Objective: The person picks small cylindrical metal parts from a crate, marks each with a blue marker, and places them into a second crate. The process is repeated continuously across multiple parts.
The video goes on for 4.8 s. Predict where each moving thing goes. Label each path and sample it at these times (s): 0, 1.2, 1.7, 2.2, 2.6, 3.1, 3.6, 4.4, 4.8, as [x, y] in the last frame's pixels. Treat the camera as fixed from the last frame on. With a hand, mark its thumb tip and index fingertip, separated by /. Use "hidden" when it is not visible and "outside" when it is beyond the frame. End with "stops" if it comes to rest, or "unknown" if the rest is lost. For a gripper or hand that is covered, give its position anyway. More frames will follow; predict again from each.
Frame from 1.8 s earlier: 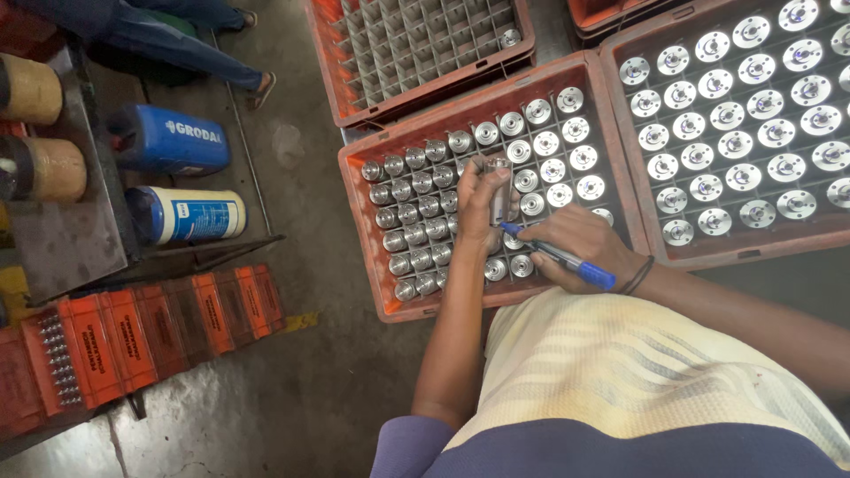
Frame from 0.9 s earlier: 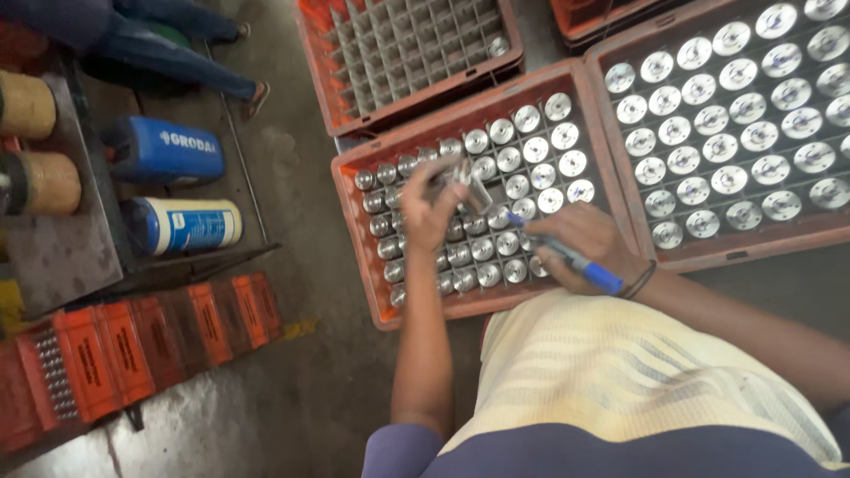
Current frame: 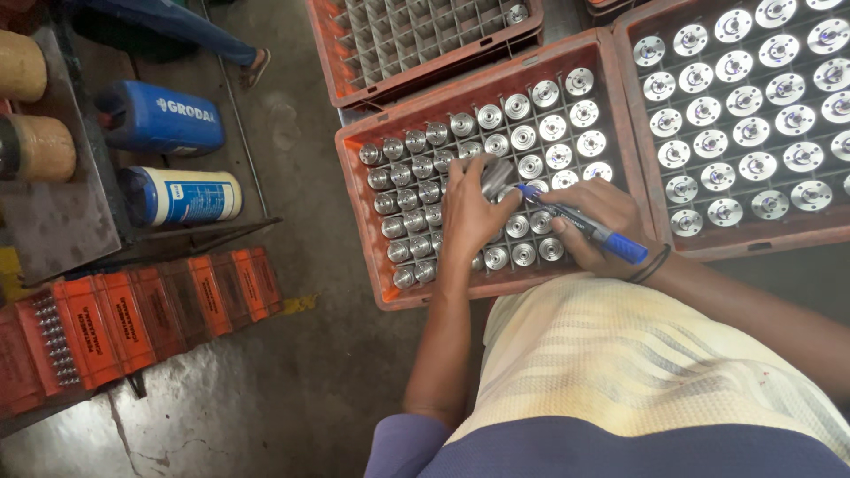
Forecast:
blue marker: [583, 223] [559, 252] [575, 228] [576, 225] [549, 243] [551, 243] [551, 226] [543, 228] [538, 234]
cylindrical metal part: hidden [490, 191] [454, 182] [454, 182] hidden hidden hidden hidden hidden
cylindrical metal part: hidden hidden hidden hidden [478, 186] [479, 198] [446, 174] hidden hidden
cylindrical metal part: hidden hidden hidden hidden hidden hidden hidden [474, 187] [445, 164]
left hand: [514, 198]/[490, 166] [473, 171]/[484, 154] [467, 196]/[442, 179] [469, 187]/[443, 174] [453, 156]/[484, 151] [475, 175]/[477, 160] [461, 175]/[448, 157] [454, 162]/[482, 158] [457, 158]/[449, 159]
right hand: [553, 220]/[549, 199] [531, 249]/[524, 234] [548, 225]/[540, 206] [548, 221]/[540, 205] [523, 247]/[514, 230] [524, 242]/[514, 222] [525, 223]/[518, 204] [515, 226]/[505, 208] [511, 231]/[501, 214]

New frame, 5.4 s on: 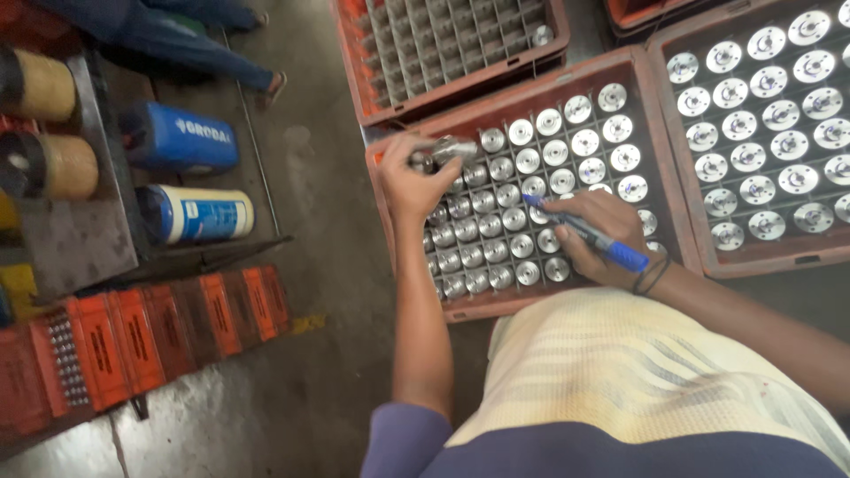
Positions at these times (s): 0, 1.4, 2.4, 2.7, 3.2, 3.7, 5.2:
blue marker: [587, 232] [576, 231] [558, 247] [564, 235] [541, 250] [554, 248] [538, 269]
cylindrical metal part: [452, 153] [435, 160] [445, 155] stops
cylindrical metal part: hidden hidden [461, 188] [428, 174] hidden hidden hidden
cylindrical metal part: hidden hidden hidden hidden [471, 197] [486, 205] hidden
left hand: [459, 155]/[438, 140] [445, 164]/[428, 150] [469, 169]/[465, 168] [452, 178]/[434, 161] [456, 172]/[486, 176] [475, 189]/[483, 175] [456, 183]/[490, 183]
right hand: [556, 224]/[547, 207] [551, 228]/[544, 207] [531, 246]/[522, 229] [539, 234]/[529, 215] [520, 253]/[509, 238] [531, 248]/[518, 229] [521, 267]/[506, 255]

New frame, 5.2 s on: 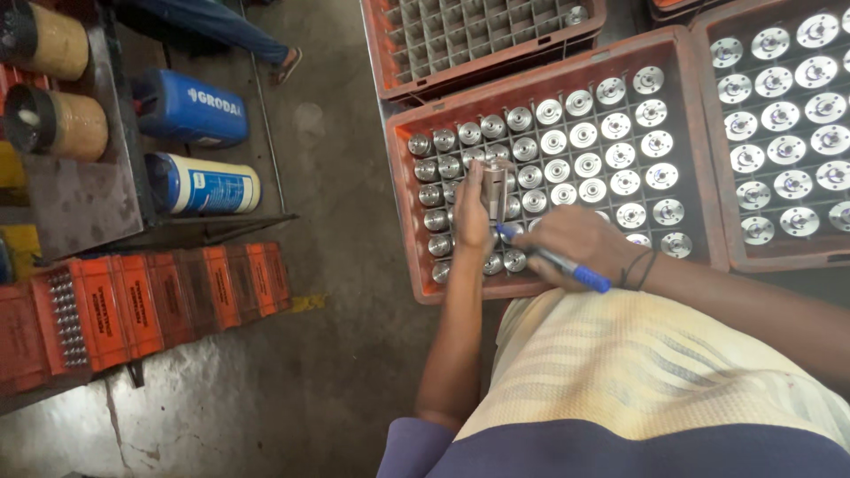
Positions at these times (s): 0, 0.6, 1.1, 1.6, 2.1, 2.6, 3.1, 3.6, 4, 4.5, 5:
blue marker: [552, 258] [570, 232] [585, 225] [558, 247] [558, 235] [570, 225] [578, 224] [555, 256] [553, 250] [571, 227] [559, 225]
cylindrical metal part: [495, 191] [470, 183] hidden hidden hidden hidden hidden hidden hidden hidden hidden
cylindrical metal part: hidden hidden [433, 192] [486, 200] [451, 192] [456, 180] hidden hidden hidden hidden hidden
cylindrical metal part: [449, 167] [449, 167] [449, 167] [449, 167] [445, 169] [441, 170] [437, 171] [495, 192] [483, 194] [465, 181] [449, 168]
cylindrical metal part: [445, 141] [445, 141] [445, 141] [445, 141] [445, 141] [445, 141] [445, 141] [445, 141] [445, 141] [442, 143] [494, 181]
left hand: [472, 167]/[506, 170] [483, 185]/[468, 175] [453, 194]/[437, 170] [459, 178]/[480, 172] [461, 188]/[455, 182] [468, 199]/[454, 160] [447, 172]/[427, 158] [478, 171]/[507, 170] [470, 174]/[485, 167] [456, 155]/[431, 137] [473, 164]/[498, 158]
right hand: [535, 255]/[520, 242] [543, 231]/[532, 214] [555, 223]/[546, 203] [533, 247]/[521, 231] [532, 237]/[521, 217] [544, 225]/[534, 206] [551, 223]/[541, 204] [532, 255]/[520, 239] [532, 251]/[520, 233] [546, 226]/[536, 207] [533, 226]/[522, 204]

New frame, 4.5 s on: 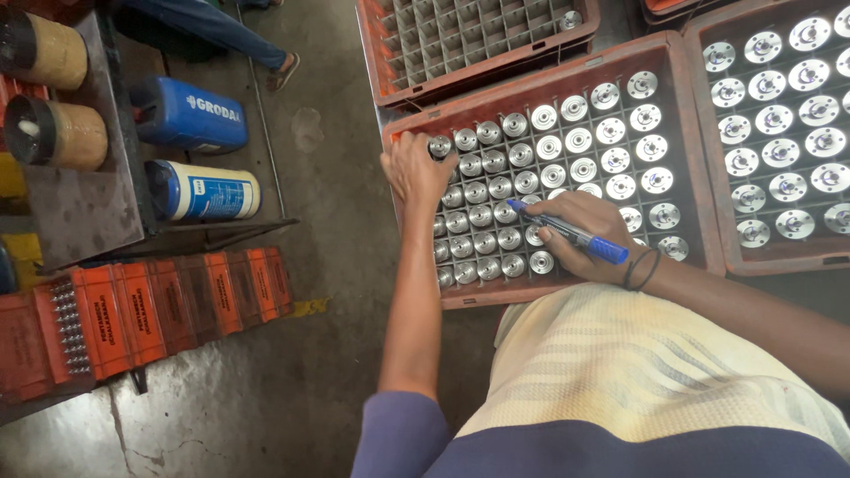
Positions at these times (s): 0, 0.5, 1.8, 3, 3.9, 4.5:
blue marker: [568, 231] [556, 230] [583, 219] [565, 235] [557, 242] [556, 240]
cylindrical metal part: [464, 186] [446, 171] stops
cylindrical metal part: [440, 147] [491, 185] [441, 145] stops
cylindrical metal part: [416, 151] [416, 151] [389, 156] [417, 149] stops
cylindrical metal part: [422, 176] [422, 176] [422, 176] [405, 173] [486, 203] [417, 177]
left hand: [454, 159]/[428, 142] [470, 168]/[496, 162] [387, 157]/[366, 134] [413, 166]/[406, 152] [468, 180]/[481, 173] [415, 186]/[406, 173]
right hand: [544, 230]/[533, 212] [530, 230]/[519, 209] [555, 217]/[545, 196] [540, 236]/[530, 217] [532, 245]/[522, 228] [533, 241]/[522, 222]

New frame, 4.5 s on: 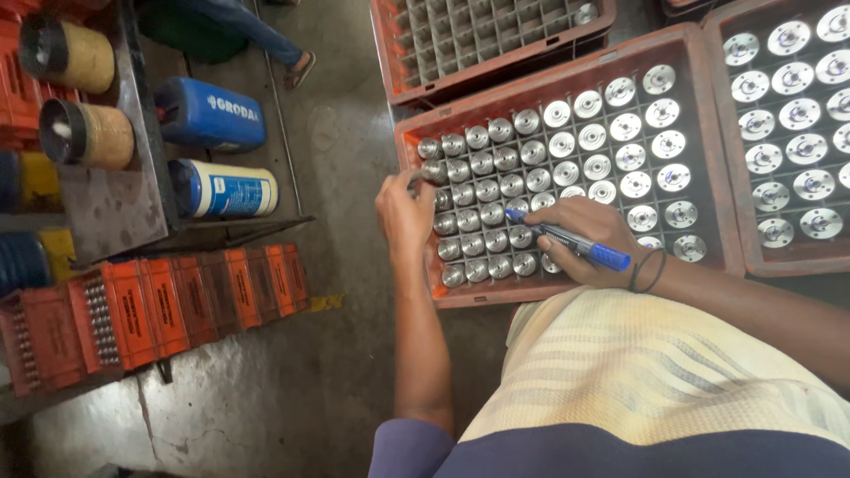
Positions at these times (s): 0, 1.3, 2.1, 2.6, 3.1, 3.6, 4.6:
blue marker: [568, 239] [560, 255] [766, 191] [768, 222] [732, 221] [750, 210] [720, 222]
cylindrical metal part: hidden [469, 210] [434, 199] stops
cylindrical metal part: hidden hidden [554, 208] [583, 187] [600, 186] [578, 204] hidden
left hand: [427, 184]/[418, 170] [455, 188]/[464, 177] [570, 215]/[556, 197] [590, 188]/[566, 167] [588, 164]/[593, 159] [587, 205]/[567, 186] [584, 164]/[597, 160]
right hand: [545, 239]/[535, 221] [533, 257]/[525, 241] [729, 178]/[721, 157] [723, 215]/[711, 192] [689, 223]/[678, 201] [709, 205]/[697, 185] [682, 220]/[667, 211]

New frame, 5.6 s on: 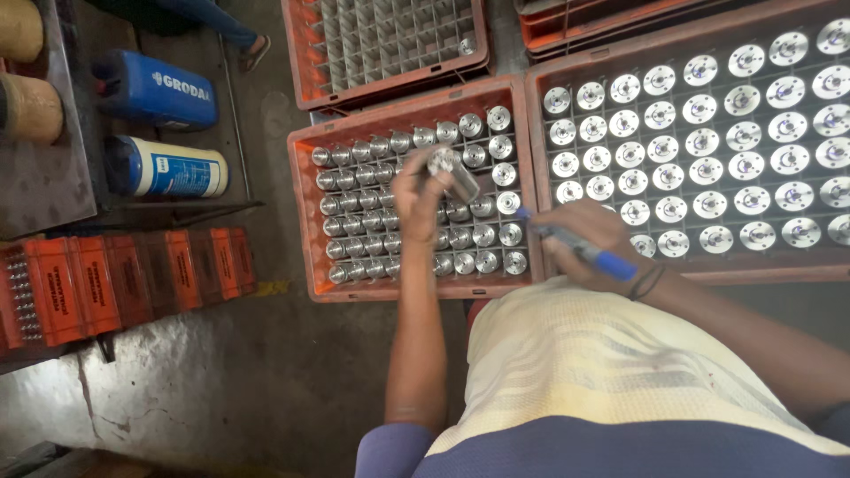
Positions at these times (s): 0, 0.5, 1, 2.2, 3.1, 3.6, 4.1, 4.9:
blue marker: [575, 243] [551, 256] [584, 227] [559, 248] [553, 251] [553, 245] [567, 226] [559, 242]
cylindrical metal part: [454, 175] [491, 197] [471, 185] hidden hidden hidden hidden hidden
cylindrical metal part: hidden hidden hidden hidden [461, 163] [495, 185] [469, 152] hidden
left hand: [454, 176]/[456, 156] [486, 172]/[488, 164] [484, 191]/[468, 169] [486, 162]/[493, 153] [448, 147]/[472, 133] [495, 165]/[495, 144] [486, 158]/[467, 132] [470, 151]/[504, 156]
right hand: [549, 237]/[536, 221] [530, 257]/[520, 240] [554, 219]/[548, 200] [538, 244]/[529, 228] [533, 246]/[524, 228] [532, 246]/[524, 229] [543, 223]/[535, 205] [536, 237]/[526, 223]

